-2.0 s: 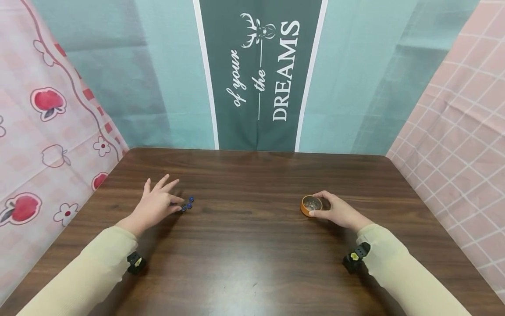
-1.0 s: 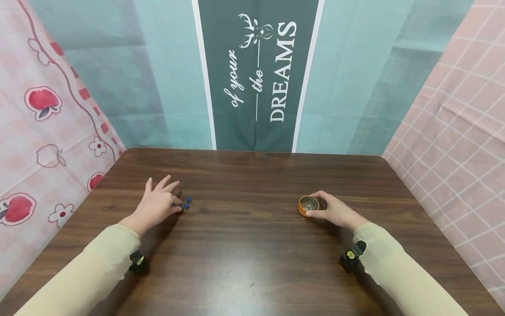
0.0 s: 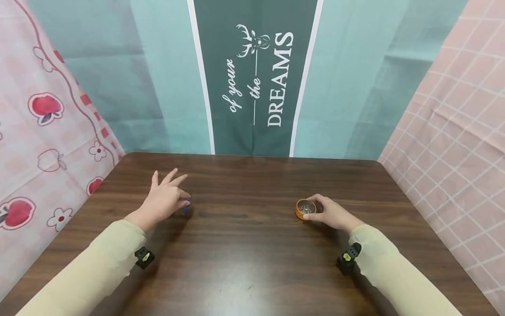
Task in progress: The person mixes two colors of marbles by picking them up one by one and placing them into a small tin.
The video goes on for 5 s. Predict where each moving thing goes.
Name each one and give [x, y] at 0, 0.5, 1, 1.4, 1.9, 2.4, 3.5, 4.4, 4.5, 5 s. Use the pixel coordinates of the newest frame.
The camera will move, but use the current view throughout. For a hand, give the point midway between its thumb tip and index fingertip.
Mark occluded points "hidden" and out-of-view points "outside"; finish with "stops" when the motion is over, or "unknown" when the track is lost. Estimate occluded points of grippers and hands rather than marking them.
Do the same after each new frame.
dark glass marble: [189, 201] [198, 196] [206, 195] [212, 195] [225, 195] [231, 195] hidden [262, 194] [262, 195] [272, 196]
left hand: [191, 204] [199, 200] [208, 198] [216, 198] [229, 198] [236, 198] unknown

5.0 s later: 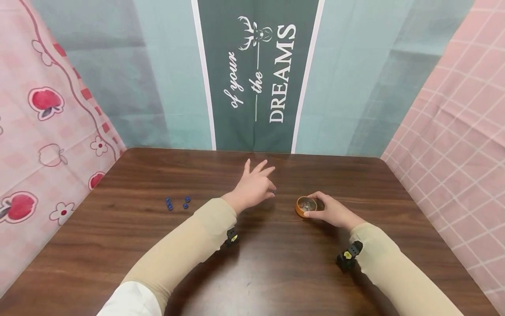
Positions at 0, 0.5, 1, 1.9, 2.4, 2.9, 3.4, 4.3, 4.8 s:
dark glass marble: [273, 193] [282, 195] [294, 199] [308, 202] hidden hidden hidden hidden hidden
left hand: [279, 196] [289, 199] [300, 202] [311, 207] [287, 203] [272, 202] [254, 199] [230, 194] [211, 195]

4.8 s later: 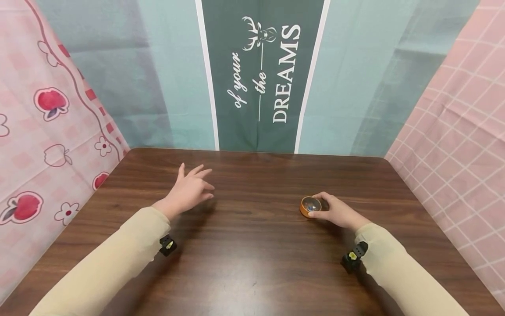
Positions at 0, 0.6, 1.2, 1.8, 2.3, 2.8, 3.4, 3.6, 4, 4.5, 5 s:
blue marble: hidden hidden [190, 206] [189, 207] [190, 204] [193, 202] [198, 200] [200, 200] [200, 198] [204, 196] [204, 195]
left hand: [216, 196] [195, 205] [191, 209] [190, 211] [192, 208] [196, 207] [201, 204] [203, 205] [203, 203] [206, 200] [207, 199]

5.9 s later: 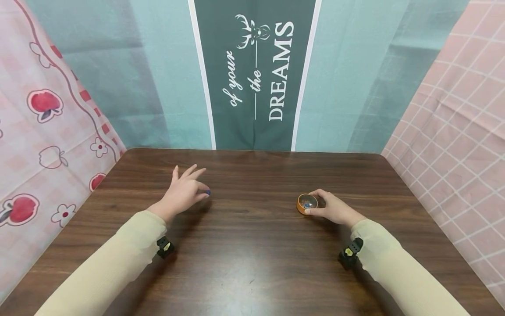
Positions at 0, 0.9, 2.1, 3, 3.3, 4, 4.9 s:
blue marble: [208, 192] [218, 191] hidden [246, 190] [248, 190] [257, 192] [268, 192]
left hand: [211, 196] [222, 195] unknown

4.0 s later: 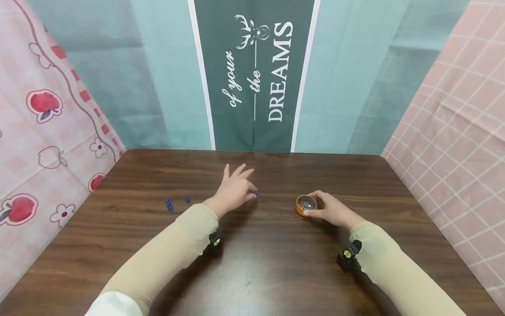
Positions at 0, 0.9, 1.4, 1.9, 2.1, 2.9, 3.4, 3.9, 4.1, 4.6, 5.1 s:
blue marble: [256, 193] [267, 193] [274, 194] [281, 195] [285, 196] [302, 200] [308, 205] hidden hidden hidden hidden
left hand: [260, 197] [273, 197] unknown

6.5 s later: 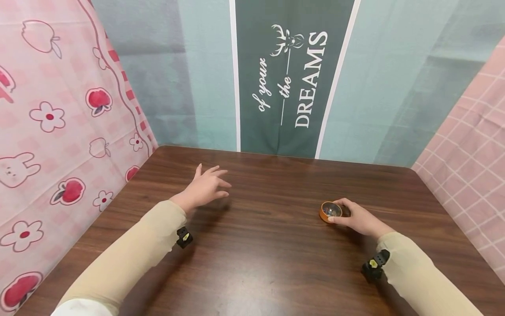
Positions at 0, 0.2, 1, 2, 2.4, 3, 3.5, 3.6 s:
blue marble: hidden hidden [215, 196] [214, 196] [219, 193] [225, 191] [235, 189] [237, 189]
left hand: [233, 193] [228, 193] [217, 199] [218, 201] [223, 199] [229, 195] [239, 193] [241, 193]

